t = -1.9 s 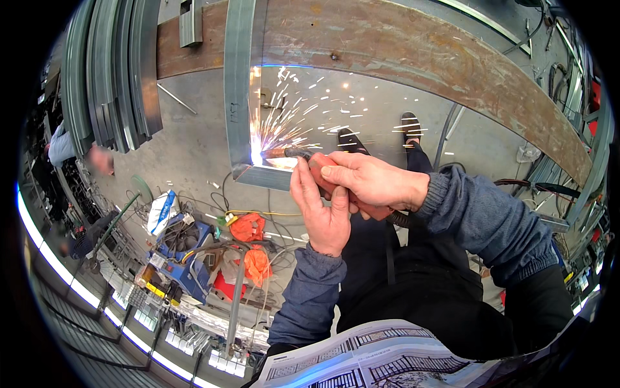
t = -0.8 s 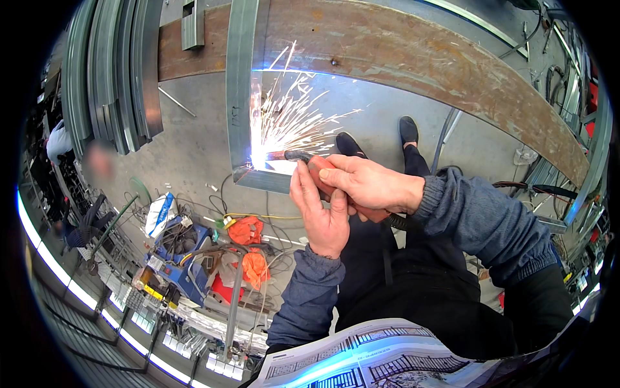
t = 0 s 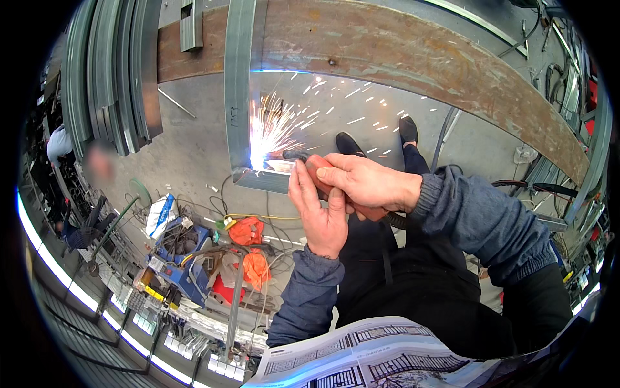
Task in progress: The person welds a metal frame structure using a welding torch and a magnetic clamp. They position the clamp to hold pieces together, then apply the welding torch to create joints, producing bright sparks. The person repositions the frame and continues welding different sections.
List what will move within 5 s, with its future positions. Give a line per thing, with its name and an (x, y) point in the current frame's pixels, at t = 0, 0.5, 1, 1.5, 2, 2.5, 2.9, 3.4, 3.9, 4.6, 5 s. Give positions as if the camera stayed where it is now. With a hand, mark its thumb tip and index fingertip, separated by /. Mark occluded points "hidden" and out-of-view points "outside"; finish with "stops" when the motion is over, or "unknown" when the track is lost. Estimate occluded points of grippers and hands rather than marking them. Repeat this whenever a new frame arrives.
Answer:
red-handled welding torch: (318, 168) (317, 167) (317, 167) (326, 169) (294, 220) (289, 204) (285, 200) (286, 201) (291, 202) stops
left hand: (339, 187)/(296, 162) (337, 187)/(295, 162) (336, 187)/(296, 161) (346, 194)/(304, 159) (277, 237)/(298, 190) (277, 207)/(290, 179) (277, 203)/(288, 178) (277, 202)/(288, 177) (284, 202)/(293, 177) stops
right hand: (321, 170)/(321, 181) (319, 170)/(320, 181) (320, 169)/(318, 179) (327, 171)/(322, 177) (308, 248)/(290, 203) (298, 229)/(288, 190) (294, 224)/(285, 192) (295, 225)/(285, 192) (297, 227)/(290, 193) (302, 226)/(293, 190) (303, 225)/(292, 188)

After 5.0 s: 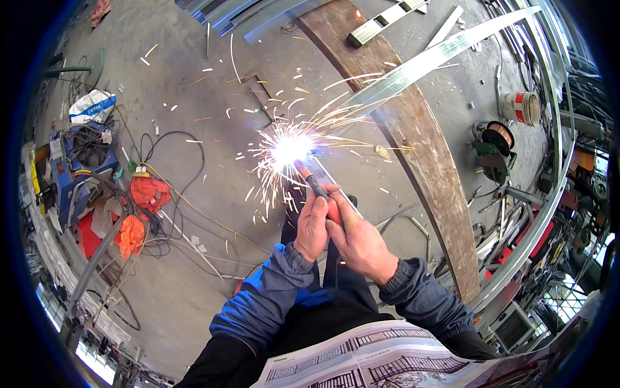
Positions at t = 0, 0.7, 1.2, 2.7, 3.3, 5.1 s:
red-handled welding torch: (328, 202) (331, 202) (332, 203) (337, 206) (339, 207) (343, 209)
left hand: (320, 198)/(335, 187) (324, 198)/(340, 189) (325, 199)/(339, 189) (329, 198)/(344, 189) (333, 201)/(346, 191) (339, 202)/(352, 197)
right hand: (329, 226)/(333, 194) (331, 226)/(336, 195) (332, 225)/(337, 195) (336, 226)/(342, 196) (338, 227)/(345, 199) (342, 230)/(349, 203)

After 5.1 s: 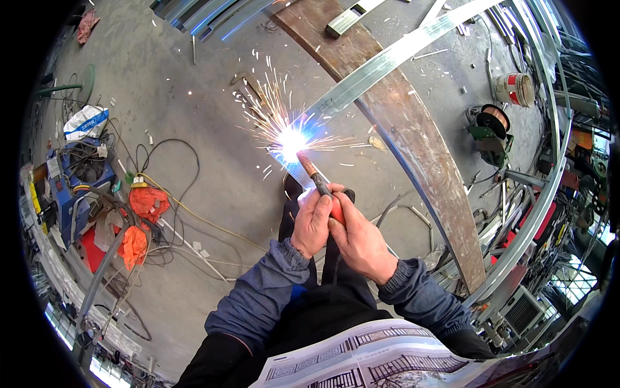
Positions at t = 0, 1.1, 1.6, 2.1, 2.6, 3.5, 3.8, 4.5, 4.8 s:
red-handled welding torch: (331, 202) (387, 212) (402, 308) (350, 377) (229, 312) (175, 185) (185, 134) (209, 121) (211, 122)
left hand: (326, 195)/(340, 190) (334, 276)/(341, 265) (361, 341)/(359, 334) (293, 382)/(277, 377) (160, 282)/(162, 271) (147, 124)/(163, 129) (173, 90)/(195, 105) (191, 104)/(214, 123) (188, 108)/(215, 124)
right hand: (331, 223)/(337, 195) (412, 265)/(421, 233) (353, 280)/(359, 276) (257, 279)/(261, 270) (219, 344)/(207, 288) (164, 200)/(195, 172) (175, 134)/(199, 127) (202, 116)/(214, 105) (204, 115)/(216, 107)

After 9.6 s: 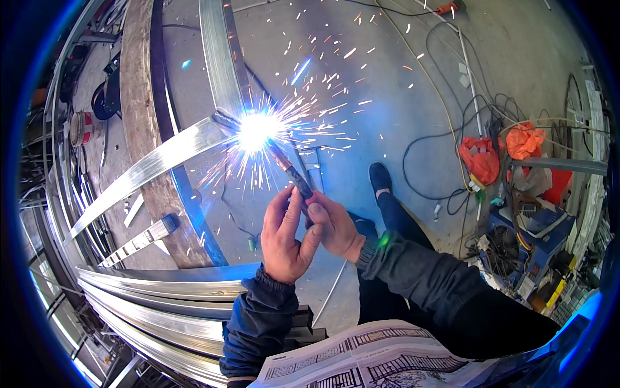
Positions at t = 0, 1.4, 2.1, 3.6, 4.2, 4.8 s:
red-handled welding torch: (307, 195) (307, 193) (308, 194) (306, 194) (469, 120) hidden
left hand: (323, 226)/(297, 188) (321, 223)/(297, 186) (323, 224)/(296, 187) (325, 230)/(295, 187) (379, 207)/(364, 177) outside
right hand: (308, 205)/(297, 200) (308, 203)/(298, 203) (307, 203)/(298, 202) (306, 204)/(298, 205) (486, 94)/(451, 114) unknown

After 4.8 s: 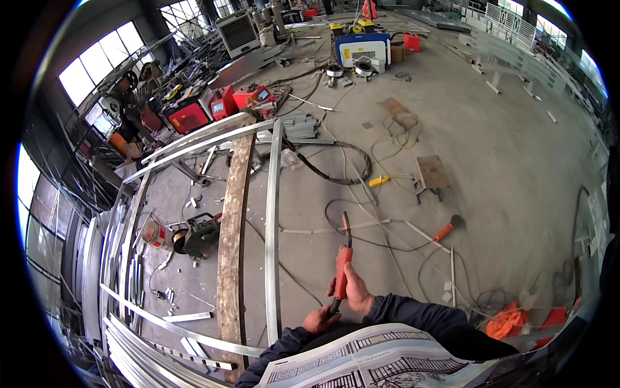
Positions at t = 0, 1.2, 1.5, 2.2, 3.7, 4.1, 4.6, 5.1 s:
red-handled welding torch: (343, 266) (279, 104) (264, 131) (270, 138) stops
left hand: (341, 316)/(338, 312) (285, 114)/(278, 115) (269, 133)/(265, 137) (269, 142)/(272, 147) stops
right hand: (347, 264)/(335, 261) (273, 102)/(278, 101) (262, 131)/(268, 129) (265, 141)/(272, 133) stops

